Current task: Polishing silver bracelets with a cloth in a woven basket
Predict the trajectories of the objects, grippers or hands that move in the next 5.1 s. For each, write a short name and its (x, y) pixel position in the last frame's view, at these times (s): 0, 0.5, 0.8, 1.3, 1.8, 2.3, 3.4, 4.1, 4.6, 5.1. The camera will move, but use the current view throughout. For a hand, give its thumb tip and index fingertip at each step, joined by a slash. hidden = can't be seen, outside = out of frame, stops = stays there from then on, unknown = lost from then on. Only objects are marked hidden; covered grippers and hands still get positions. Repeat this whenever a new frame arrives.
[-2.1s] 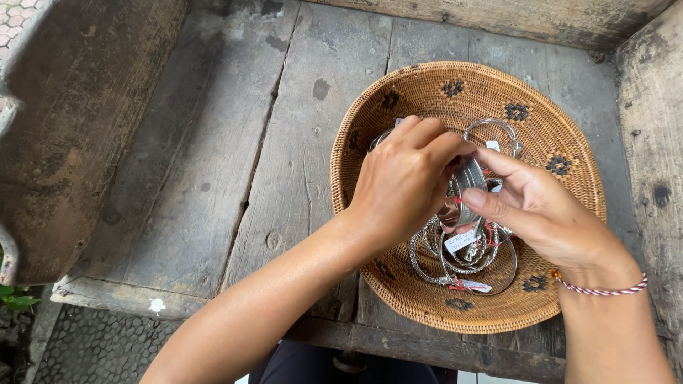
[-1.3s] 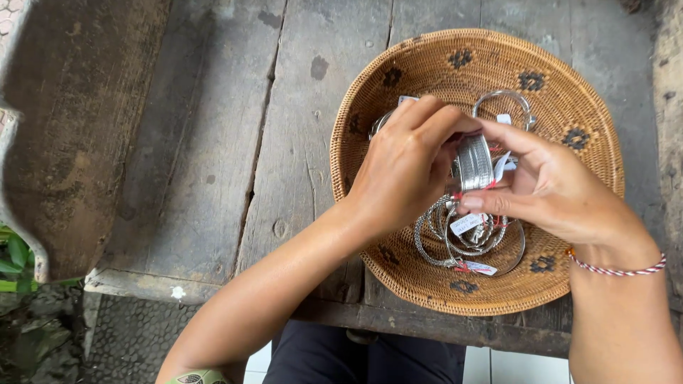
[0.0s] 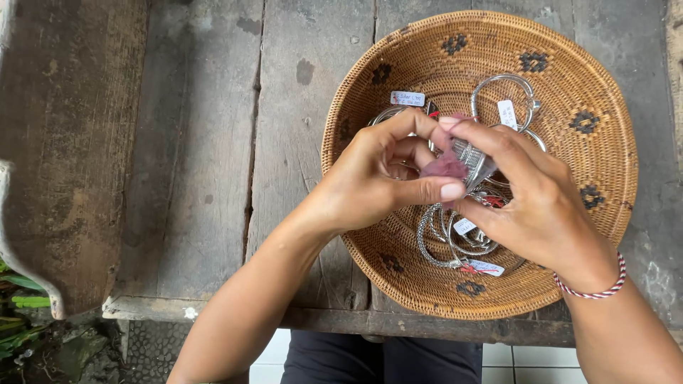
wide patterned silver cuff bracelet: (471, 163) (461, 170) (463, 178) (466, 156) (472, 157) (460, 159) (430, 197) (454, 191) (457, 206) (452, 194)
maroon polishing cloth: (444, 162) (447, 167) (446, 180) (453, 175) (456, 127) (436, 123) (422, 151) (433, 164) (440, 168) (427, 165)
left hand: (458, 191)/(448, 159) (459, 168)/(429, 189) (468, 189)/(424, 198) (462, 201)/(440, 188) (424, 121)/(437, 161) (428, 132)/(437, 105) (443, 176)/(421, 164) (444, 154)/(437, 165) (458, 168)/(407, 175) (416, 173)/(429, 161)
right hand: (440, 191)/(453, 125) (438, 199)/(449, 128) (436, 201)/(447, 138) (442, 195)/(482, 100) (455, 197)/(492, 95) (453, 201)/(477, 115) (441, 227)/(438, 160) (459, 231)/(459, 139) (463, 254)/(452, 161) (460, 238)/(460, 150)

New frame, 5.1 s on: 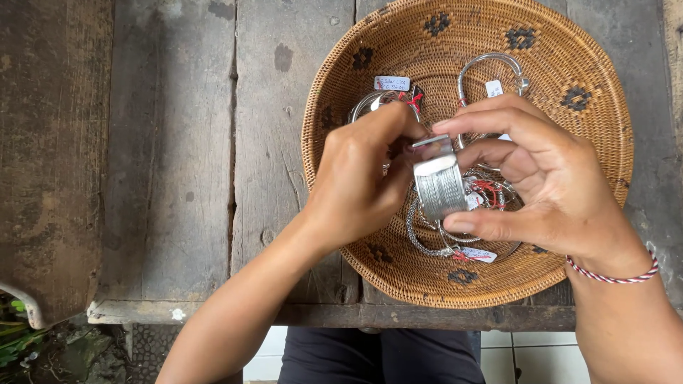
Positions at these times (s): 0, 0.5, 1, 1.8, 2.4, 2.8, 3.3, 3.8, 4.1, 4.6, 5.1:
wide patterned silver cuff bracelet: (438, 181) (422, 192) (416, 181) (471, 122) (452, 134) (449, 136) (431, 155) (423, 168) (409, 178) (424, 167) (421, 175)
maroon polishing cloth: (411, 151) (414, 149) (422, 127) (417, 125) (437, 154) (442, 152) (441, 173) (437, 190) (431, 166) (437, 189) (431, 201)
left hand: (400, 160)/(412, 147) (434, 145)/(394, 159) (431, 161)/(401, 145) (404, 135)/(416, 129) (431, 165)/(434, 166) (435, 139)/(436, 139) (434, 172)/(414, 132) (418, 161)/(414, 159) (424, 174)/(415, 156) (410, 157)/(414, 157) (429, 172)/(399, 159)
right hand: (448, 227)/(445, 133) (430, 242)/(426, 148) (426, 219)/(426, 158) (444, 169)/(496, 77) (437, 172)/(464, 104) (435, 185)/(461, 103) (429, 181)/(442, 123) (425, 191)/(432, 149) (429, 171)/(409, 174) (440, 180)/(430, 149) (430, 183)/(426, 164)

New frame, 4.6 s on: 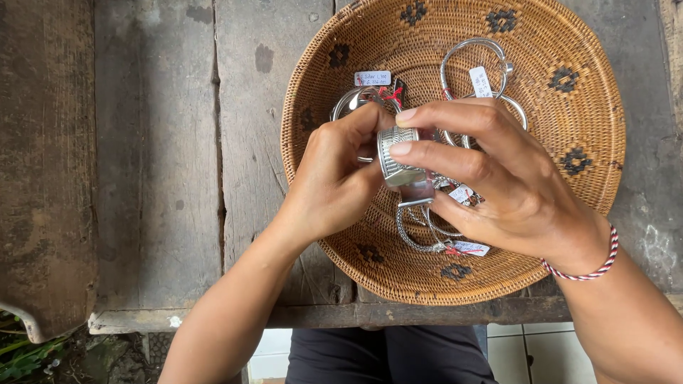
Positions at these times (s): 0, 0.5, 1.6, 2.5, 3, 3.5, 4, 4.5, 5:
wide patterned silver cuff bracelet: (403, 165) (400, 174) (412, 152) (412, 154) (405, 173) (408, 164) (406, 172) stops
maroon polishing cloth: (419, 187) (415, 200) (412, 169) (404, 172) (419, 187) (409, 174) (414, 176) (403, 187) (411, 182)
left hand: (391, 156)/(394, 155) (411, 169)/(379, 158) (411, 142)/(408, 158) (412, 155)/(412, 161) (422, 174)/(386, 166) (410, 162)/(406, 173) (422, 161)/(415, 171) (408, 174)/(378, 166) (411, 163)/(410, 170)
right hand: (423, 177)/(404, 148) (413, 180)/(401, 164) (394, 185)/(421, 116) (399, 185)/(415, 118) (397, 208)/(410, 142) (390, 216)/(412, 120) (391, 230)/(411, 125) (393, 223)/(407, 139) (395, 216)/(401, 127)

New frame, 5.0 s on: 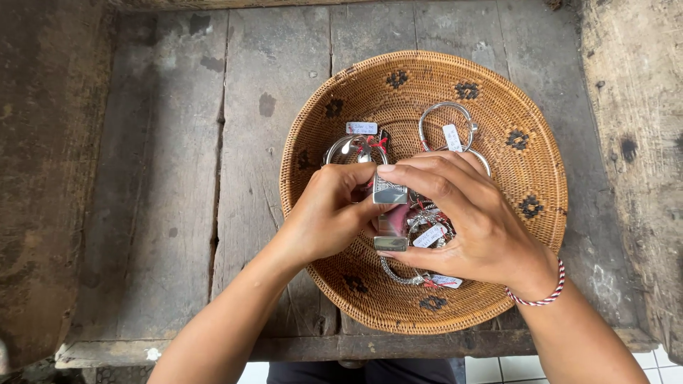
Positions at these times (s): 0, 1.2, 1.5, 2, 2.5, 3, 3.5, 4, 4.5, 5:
maroon polishing cloth: (395, 219) (398, 222) (397, 210) (396, 225) (386, 211) (393, 205) (400, 210) (396, 217) (392, 217) (398, 211)
left hand: (395, 202)/(395, 208) (389, 206)/(359, 205) (405, 194)/(394, 217) (398, 207)/(363, 209) (394, 198)/(383, 198) (399, 187)/(393, 210) (407, 197)/(403, 200) (404, 204)/(373, 209) (406, 202)/(388, 203) (407, 195)/(403, 215)
right hand: (381, 248)/(388, 172) (378, 254)/(393, 177) (378, 254)/(398, 164) (382, 260)/(391, 184) (379, 241)/(394, 171) (379, 245)/(399, 162) (375, 261)/(398, 167) (375, 264)/(394, 174) (378, 256)/(395, 167) (377, 264)/(394, 169)

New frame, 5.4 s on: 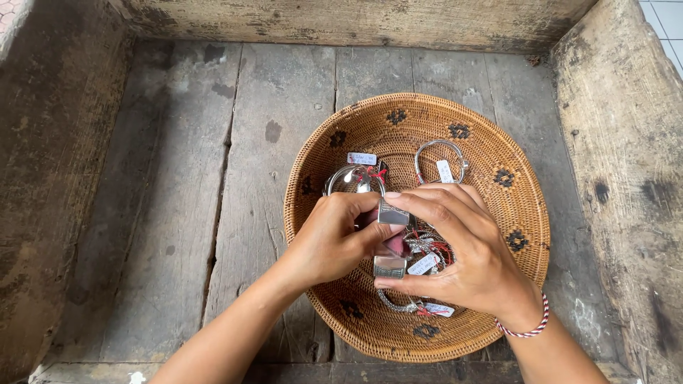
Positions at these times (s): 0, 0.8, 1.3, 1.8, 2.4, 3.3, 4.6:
maroon polishing cloth: (393, 241) (393, 225) (393, 237) (389, 248) (391, 243) (396, 255) (382, 217)
left hand: (404, 224)/(392, 242) (408, 217)/(405, 242) (407, 227)/(402, 248) (396, 241)/(377, 226) (400, 231)/(384, 229) (396, 244)/(375, 237) (398, 220)/(364, 236)
right hand: (375, 286)/(395, 198) (381, 286)/(401, 194) (377, 295)/(399, 202) (375, 276)/(389, 204) (378, 279)/(395, 198) (381, 261)/(390, 217) (378, 280)/(395, 197)

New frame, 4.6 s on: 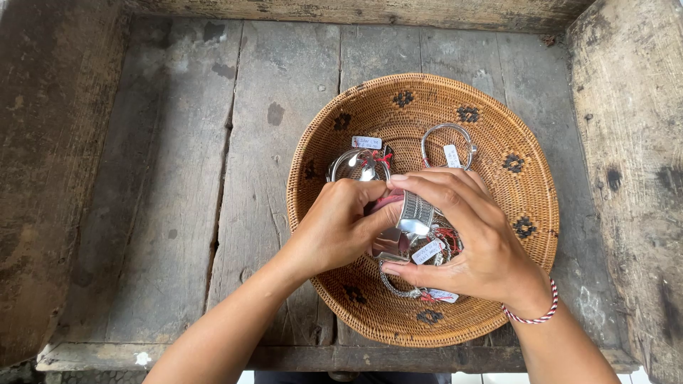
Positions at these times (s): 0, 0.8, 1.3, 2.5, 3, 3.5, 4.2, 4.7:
wide patterned silver cuff bracelet: (406, 225) (400, 228) (399, 230) (404, 219) (402, 218) (438, 174) (414, 200) (396, 220)
maroon polishing cloth: (387, 203) (383, 206) (380, 210) (383, 206) (390, 220) (380, 181) (389, 192) (377, 193)
left hand: (403, 205)/(369, 221) (390, 211)/(375, 221) (389, 219)/(374, 220) (411, 222)/(414, 225) (409, 223)/(396, 227) (403, 186)/(387, 182) (401, 201)/(409, 186) (379, 205)/(380, 185)
right hand: (383, 266)/(401, 181) (381, 262)/(396, 186) (380, 261)/(393, 192) (387, 259)/(411, 180) (388, 257)/(407, 181) (418, 212)/(450, 137) (405, 242)/(410, 166) (391, 269)/(394, 183)

